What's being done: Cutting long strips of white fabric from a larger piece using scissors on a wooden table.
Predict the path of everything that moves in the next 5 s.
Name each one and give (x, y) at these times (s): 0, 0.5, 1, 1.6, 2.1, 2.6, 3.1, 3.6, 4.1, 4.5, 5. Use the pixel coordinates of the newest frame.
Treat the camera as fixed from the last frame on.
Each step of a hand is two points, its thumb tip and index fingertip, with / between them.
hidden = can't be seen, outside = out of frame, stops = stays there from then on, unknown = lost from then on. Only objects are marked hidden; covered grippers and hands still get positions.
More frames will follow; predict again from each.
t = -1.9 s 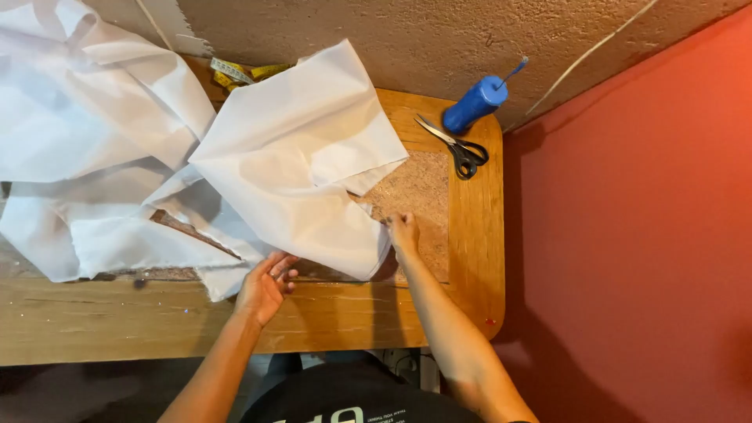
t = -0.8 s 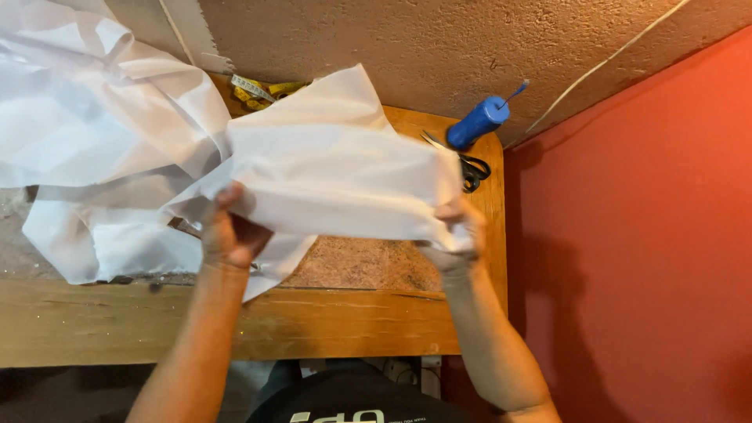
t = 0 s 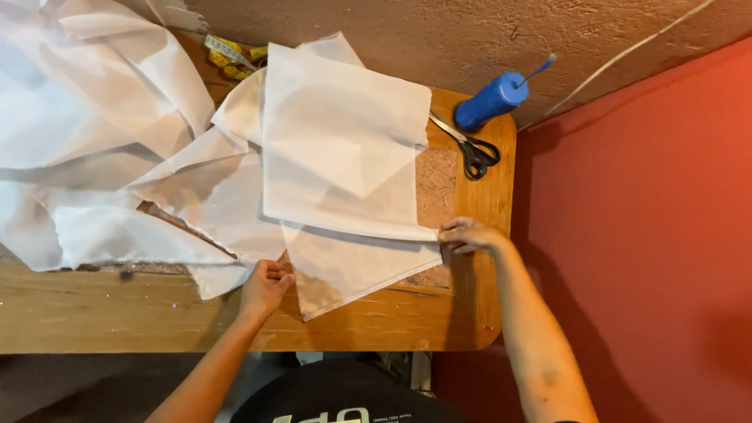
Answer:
folded white fabric piece: (343, 176) (345, 173) (347, 176) (343, 176) (360, 197) (371, 225) (368, 232) (369, 241) (370, 253) stops
black-handled scissors: (466, 145) (464, 141) (466, 167) (456, 227) (473, 306) (448, 384) outside outside outside stops
left hand: (292, 278)/(279, 268) (303, 296)/(294, 286) (313, 296)/(300, 289) (324, 297)/(315, 299) (326, 341)/(318, 337) (322, 364)/(317, 364) (313, 378)/(313, 366) (322, 377)/(320, 367) (324, 386)/(326, 371) stops
right hand: (439, 239)/(445, 228) (482, 167)/(486, 149) (471, 196)/(483, 184) (431, 250)/(445, 245) (449, 319)/(461, 316) (430, 373)/(443, 376) outside outside outside stops

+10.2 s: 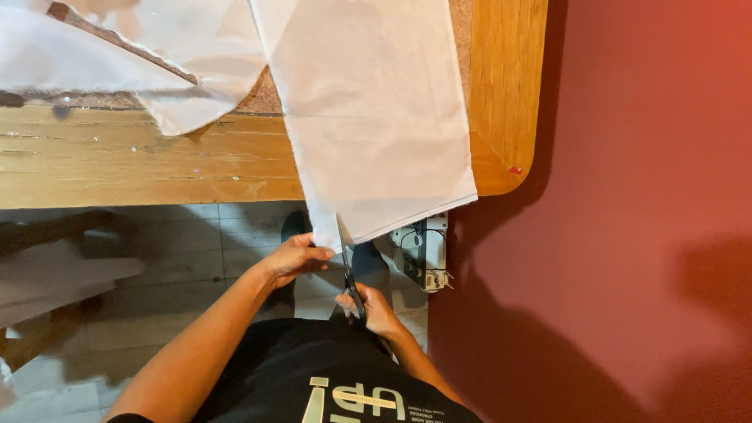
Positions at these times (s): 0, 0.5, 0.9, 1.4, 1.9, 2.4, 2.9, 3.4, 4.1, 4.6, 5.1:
black-handled scissors: (349, 274) (371, 302) (379, 296) (373, 290) (373, 285) (368, 281) (367, 281) (366, 282) (365, 276) (365, 273) (363, 266)
left hand: (332, 256)/(335, 243) (336, 226)/(317, 234) (345, 241)/(345, 229) (347, 246)/(343, 232) (349, 254)/(344, 232) stops
right hand: (336, 297)/(344, 305) (364, 330)/(373, 325) (369, 319)/(375, 320) (363, 313)/(365, 311) (364, 307)/(366, 307) (359, 306)/(361, 308) (358, 306)/(362, 311) (356, 307)/(361, 312) (354, 300)/(358, 305) (356, 296)/(360, 303) (352, 287)/(357, 298)

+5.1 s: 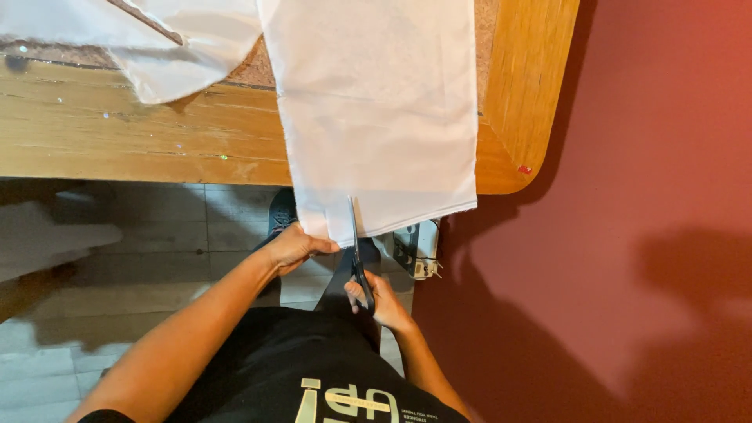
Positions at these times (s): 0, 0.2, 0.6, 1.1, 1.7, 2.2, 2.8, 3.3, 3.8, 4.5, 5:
folded white fabric piece: (376, 86) (376, 86) (376, 86) (377, 86) (375, 83) (377, 84) (378, 83) (378, 83) (379, 82) (372, 77) (369, 62)
black-handled scissors: (357, 261) (358, 261) (356, 253) (357, 250) (354, 284) (339, 270) (335, 251) (334, 248) (335, 247) (376, 281) (475, 185)
left hand: (344, 252)/(340, 225) (345, 253)/(340, 226) (344, 252)/(340, 225) (344, 253)/(339, 225) (323, 220)/(318, 204) (319, 207)/(318, 203) (325, 214)/(322, 208) (324, 215)/(321, 208) (324, 215)/(322, 208) (321, 208)/(314, 199) (352, 149)/(336, 105)
right hand: (345, 283)/(349, 293) (345, 284)/(350, 294) (344, 274)/(348, 285) (343, 271)/(348, 282) (346, 311)/(351, 311) (330, 297)/(336, 303) (321, 273)/(327, 280) (321, 270)/(327, 277) (321, 270)/(328, 280) (354, 308)/(368, 303) (448, 206)/(467, 195)

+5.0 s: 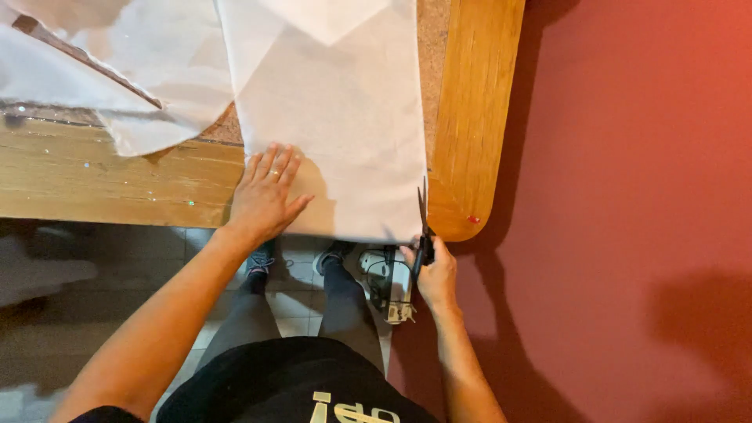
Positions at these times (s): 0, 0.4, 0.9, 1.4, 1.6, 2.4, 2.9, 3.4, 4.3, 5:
folded white fabric piece: (331, 123) (328, 91) (327, 82) (341, 55) (339, 57) (336, 89) (335, 96) (336, 94) (337, 91) (336, 87)
black-handled scissors: (424, 233) (414, 200) (430, 191) (421, 192) (396, 241) (361, 251) (355, 241) (354, 242) (353, 242) (352, 232)
left hand: (310, 198)/(298, 159) (349, 127)/(324, 82) (335, 66)/(328, 49) (317, 10)/outside (323, 153)/(326, 140) (329, 193)/(325, 198) stops
right hand: (400, 251)/(418, 241) (415, 222)/(427, 207) (417, 217)/(442, 202) (404, 206)/(412, 213) (388, 263)/(393, 268) (355, 275)/(359, 281) (349, 264)/(353, 271) (345, 266)/(350, 274) (345, 266)/(351, 276) (344, 251)/(352, 266)

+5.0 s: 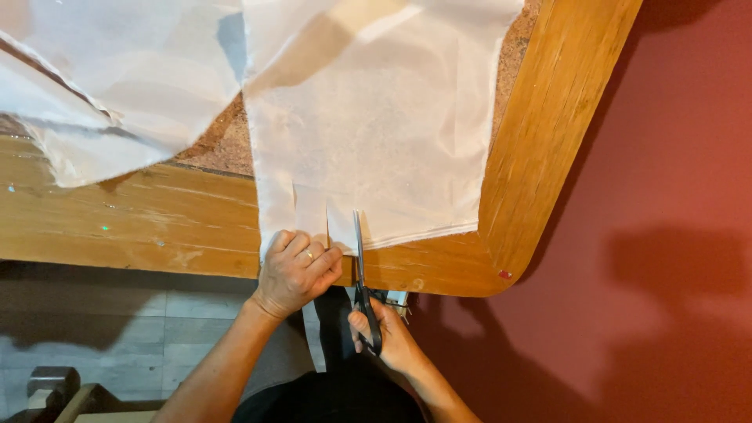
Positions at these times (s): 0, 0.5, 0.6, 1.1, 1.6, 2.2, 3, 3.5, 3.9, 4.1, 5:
black-handled scissors: (362, 286) (361, 278) (362, 277) (363, 270) (362, 269) (361, 267) (406, 329) (400, 307) (392, 296) stops
left hand: (340, 248)/(337, 250) (339, 249)/(339, 249) (339, 250)/(336, 252) (340, 249)/(337, 253) (339, 250)/(337, 253) (341, 252)/(337, 254) (337, 254)/(333, 258) (368, 252)/(363, 253) stops
right hand: (350, 314)/(357, 326) (350, 306)/(357, 318) (350, 305)/(357, 317) (350, 299)/(359, 312) (352, 297)/(358, 312) (350, 296)/(359, 311) (406, 369)/(408, 370) (396, 341)/(396, 347) (379, 325)/(384, 331) stops

